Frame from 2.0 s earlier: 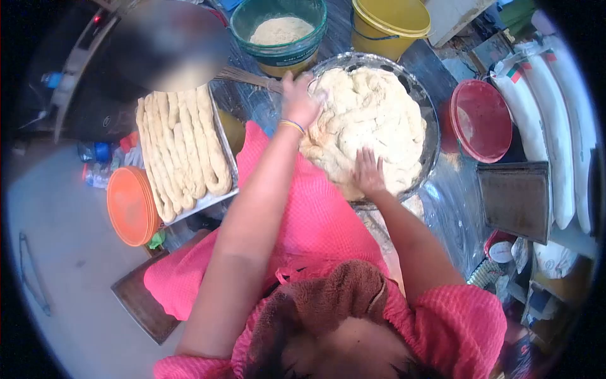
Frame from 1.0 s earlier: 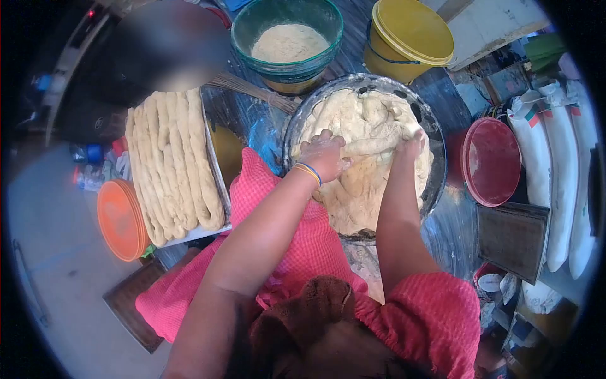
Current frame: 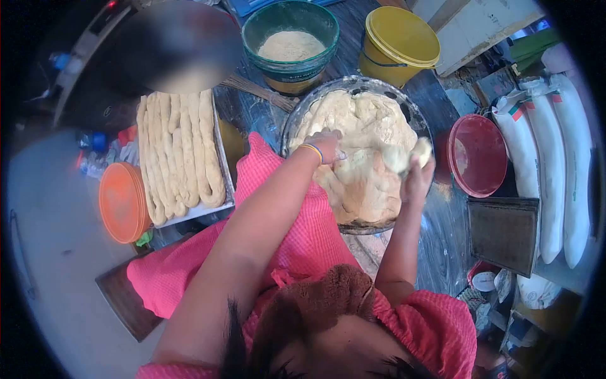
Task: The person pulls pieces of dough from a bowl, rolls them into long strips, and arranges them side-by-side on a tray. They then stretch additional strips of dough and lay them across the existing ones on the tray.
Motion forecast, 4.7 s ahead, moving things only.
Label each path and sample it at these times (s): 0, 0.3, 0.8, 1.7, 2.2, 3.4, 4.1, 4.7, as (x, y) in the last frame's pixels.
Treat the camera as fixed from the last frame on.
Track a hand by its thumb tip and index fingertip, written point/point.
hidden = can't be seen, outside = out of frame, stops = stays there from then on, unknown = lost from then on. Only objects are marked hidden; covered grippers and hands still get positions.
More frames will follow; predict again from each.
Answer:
long dough strip: (386, 153) (433, 138) (445, 135) (371, 161) (370, 166) (363, 175) (348, 177) (355, 167)
left hand: (344, 158)/(339, 138) (362, 168)/(365, 123) (356, 121)/(352, 112) (339, 187)/(335, 166) (350, 169)/(338, 150) (350, 162)/(342, 141) (358, 165)/(345, 148) (363, 162)/(352, 147)
right hand: (415, 155)/(423, 147) (499, 151)/(514, 123) (535, 193)/(553, 181) (404, 140)/(417, 134) (390, 157)/(406, 152) (384, 198)/(387, 185) (346, 192)/(355, 170) (357, 152)/(381, 150)

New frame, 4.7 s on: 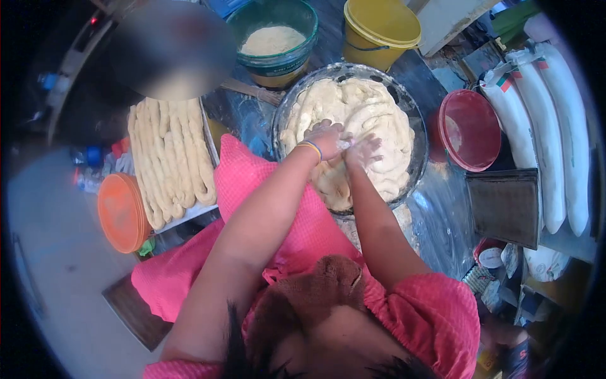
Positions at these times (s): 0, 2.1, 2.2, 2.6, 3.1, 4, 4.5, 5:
long dough strip: (347, 152) hidden hidden (167, 209) (165, 194) (176, 192) stops

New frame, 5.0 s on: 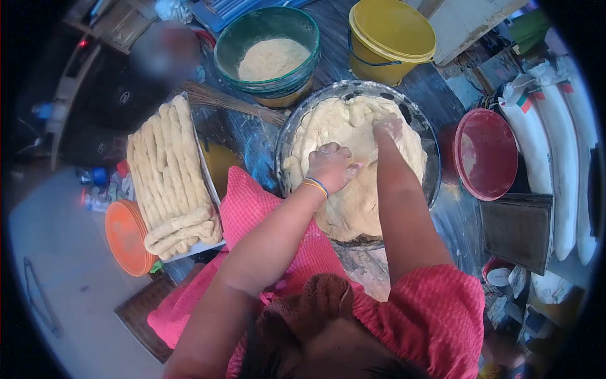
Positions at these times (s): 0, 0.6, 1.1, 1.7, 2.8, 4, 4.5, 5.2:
short dough strip: hidden hidden (384, 125) (405, 166) (359, 188) (321, 159) (318, 171) (211, 172)
left hand: (358, 167)/(346, 156) (373, 174)/(359, 162) (372, 175)/(359, 162) (375, 188)/(373, 162) (337, 139)/(321, 142) (323, 128)/(310, 123) (317, 130)/(310, 125) (157, 174)/(169, 166)
right hand: (377, 120)/(391, 120) (380, 119)/(381, 114) (392, 120)/(395, 111) (405, 181)/(414, 183) (388, 213)/(396, 196) (310, 180)/(316, 160) (324, 205)/(321, 192) (241, 179)/(242, 150)

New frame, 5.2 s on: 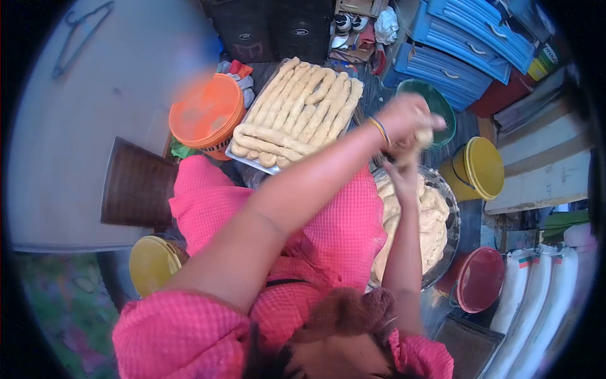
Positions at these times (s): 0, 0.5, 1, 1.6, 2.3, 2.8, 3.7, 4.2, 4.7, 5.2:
short dough strip: (413, 147) (272, 123) (278, 125) (290, 131) (297, 134) stops
green flour basin: (434, 112) (434, 112) (434, 112) (434, 112) (434, 112) (434, 112) (434, 112) (423, 117) (413, 126) (407, 130)
left hand: (441, 127)/(425, 126) (249, 111)/(253, 107) (247, 117)/(254, 108) (265, 115)/(266, 105) (307, 119)/(309, 111) (461, 206)/(450, 194) (421, 220)/(408, 216) (414, 168)/(409, 153) (401, 170)/(405, 149) (403, 174)/(404, 159)
right hand: (393, 164)/(404, 153) (309, 131)/(304, 117) (314, 141)/(308, 136) (305, 131)/(314, 125) (397, 147)/(409, 134) (396, 272)/(402, 267) (432, 214)/(437, 216) (416, 132)/(419, 131) (405, 150)/(402, 148) (387, 144)/(388, 142)

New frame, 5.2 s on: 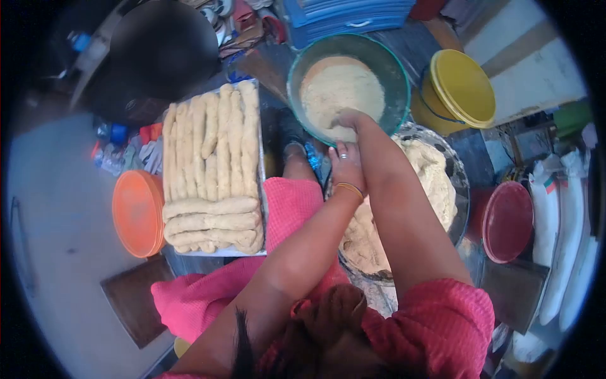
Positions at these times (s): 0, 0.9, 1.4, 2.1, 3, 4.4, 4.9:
long dough strip: hidden hidden hidden hidden (400, 204) (377, 226) (419, 247)
green flour basin: (347, 89) (351, 71) stops
left hand: (363, 167)/(356, 144) (378, 197)/(370, 183) (364, 185)/(362, 178) (379, 199)/(373, 187) (390, 215)/(399, 198) (376, 228)/(377, 205) (408, 260)/(417, 243)
right hand: (331, 125)/(331, 118) (435, 173)/(431, 170) (380, 168)/(379, 164) (406, 211)/(407, 208) (410, 223)/(416, 211) (393, 230)/(402, 216) (413, 255)/(421, 246)

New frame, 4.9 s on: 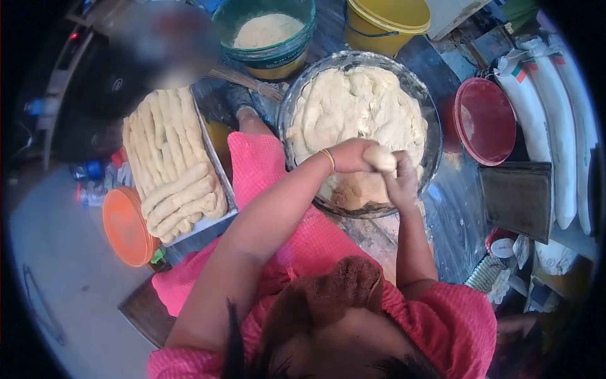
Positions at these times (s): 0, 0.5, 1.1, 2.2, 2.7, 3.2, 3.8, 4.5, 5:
long dough strip: (381, 159) (388, 134) (353, 145) (317, 143) (326, 152) (316, 133) (290, 84) (253, 106) (90, 206)
left hand: (373, 175)/(379, 156) (350, 128)/(352, 112) (335, 160)/(334, 127) (325, 117)/(310, 105) (336, 117)/(339, 131) (361, 125)/(356, 102) unknown
right hand: (377, 168)/(383, 157) (435, 146)/(438, 142) (369, 158)/(377, 133) (326, 151)/(331, 130) (334, 159)/(332, 133) (354, 132)/(364, 104) (357, 146)/(363, 137) (289, 133)/(300, 114) (167, 165)/(166, 143)

